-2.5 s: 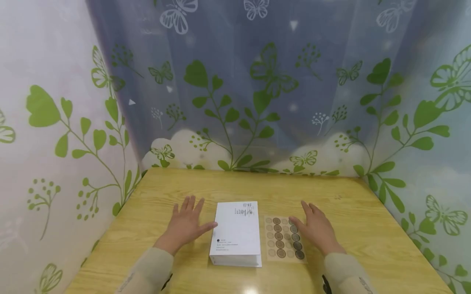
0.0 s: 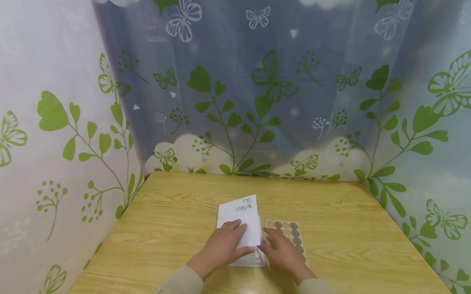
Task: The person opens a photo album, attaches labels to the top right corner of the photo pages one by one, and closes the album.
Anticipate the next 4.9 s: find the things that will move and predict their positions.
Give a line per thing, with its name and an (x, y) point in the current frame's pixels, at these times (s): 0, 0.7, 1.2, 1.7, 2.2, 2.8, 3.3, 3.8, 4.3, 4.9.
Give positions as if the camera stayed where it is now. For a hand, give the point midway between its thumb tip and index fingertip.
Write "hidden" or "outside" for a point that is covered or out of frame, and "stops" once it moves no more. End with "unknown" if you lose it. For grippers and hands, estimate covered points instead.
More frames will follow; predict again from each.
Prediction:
white photo album: (239, 234) (239, 235) (236, 234) (230, 233) (221, 233) (215, 234) (212, 235) stops
left hand: (249, 232) (237, 222) (226, 217) (201, 213) (184, 218) (170, 228) (169, 244) (206, 229) (231, 233) (233, 237)
right hand: (260, 231) (249, 235) (249, 237) unknown

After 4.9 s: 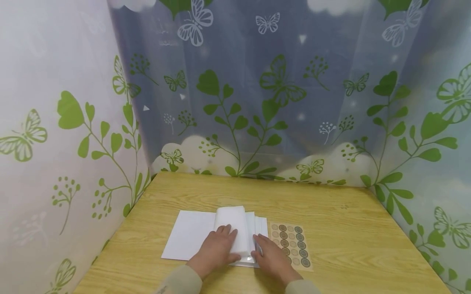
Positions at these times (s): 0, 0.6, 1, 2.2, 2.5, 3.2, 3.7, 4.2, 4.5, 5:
left hand: (238, 239) (231, 234) (219, 229) (181, 231) (195, 227) (233, 236) (236, 242) (235, 239) (235, 244) (232, 237)

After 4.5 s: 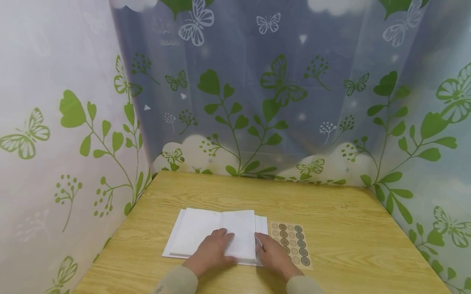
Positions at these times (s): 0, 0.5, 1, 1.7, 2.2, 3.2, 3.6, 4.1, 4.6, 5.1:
white photo album: (217, 235) (218, 235) (217, 235) (218, 236) (218, 236) (221, 236) (227, 238) (237, 240) (239, 244) (239, 244)
left hand: (235, 243) (233, 235) (228, 230) (243, 238) (223, 226) (184, 231) (191, 238) (202, 244) (203, 241) (242, 219)
right hand: (255, 235) (254, 234) (251, 237) (250, 237) (250, 239) (250, 240) (257, 242) (270, 246) (282, 239) (308, 237)

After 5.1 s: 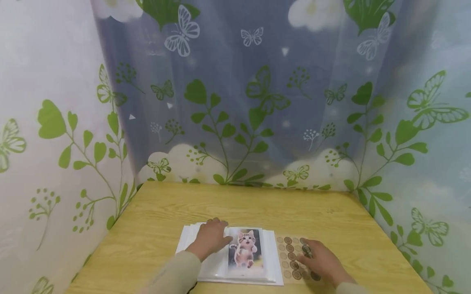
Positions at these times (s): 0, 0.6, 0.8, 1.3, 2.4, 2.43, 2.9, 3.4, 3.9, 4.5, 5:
sheet of round brown stickers: (298, 259) (298, 259) (298, 259) (298, 259) (298, 246) (297, 245) (286, 226) (272, 230) (266, 230) (265, 231) (256, 233)
left hand: (230, 228) (274, 233) (278, 233) (278, 237) (285, 227) (285, 226) (270, 210) (251, 206) (242, 215) (239, 227) (240, 228)
right hand: (296, 243) (298, 254) (299, 255) (302, 258) (304, 248) (303, 247) (299, 228) (289, 226) (284, 220) (285, 214) (278, 214)

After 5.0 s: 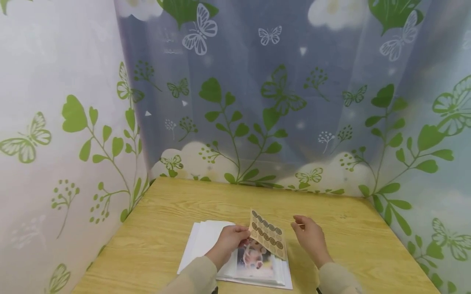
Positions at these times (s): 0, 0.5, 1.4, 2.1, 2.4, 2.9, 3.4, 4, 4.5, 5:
sheet of round brown stickers: (267, 234) (264, 226) (266, 229) (267, 229) (266, 229) (266, 228) (262, 224) (257, 225) (249, 221) (245, 218)
round tan sticker label: hidden hidden hidden hidden hidden (255, 237) (259, 232) (275, 227) stops
left hand: (250, 228) (253, 229) (255, 232) (255, 233) (254, 232) (254, 231) (249, 229) (241, 221) (234, 216) (231, 215)
right hand: (290, 217) (257, 231) (254, 235) (256, 235) (255, 234) (255, 234) (261, 226) (276, 220) (279, 222) (278, 223)

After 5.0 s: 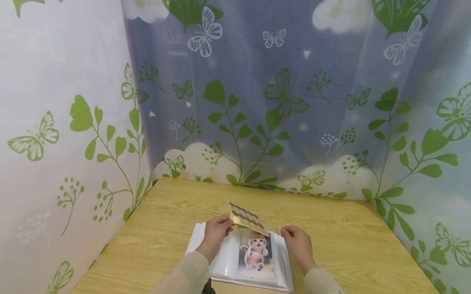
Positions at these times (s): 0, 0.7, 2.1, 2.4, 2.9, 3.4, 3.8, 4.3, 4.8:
sheet of round brown stickers: (247, 219) (241, 213) stops
round tan sticker label: (278, 230) (278, 232) (277, 233) (276, 232) (275, 231) (271, 229) (267, 230) (265, 233) (266, 236)
left hand: (233, 216) (227, 211) (240, 221) (248, 242) (246, 255) (246, 256) unknown
right hand: (280, 225) (281, 227) (279, 228) (278, 227) (276, 226) (270, 224) (266, 226) (265, 230) (262, 236)

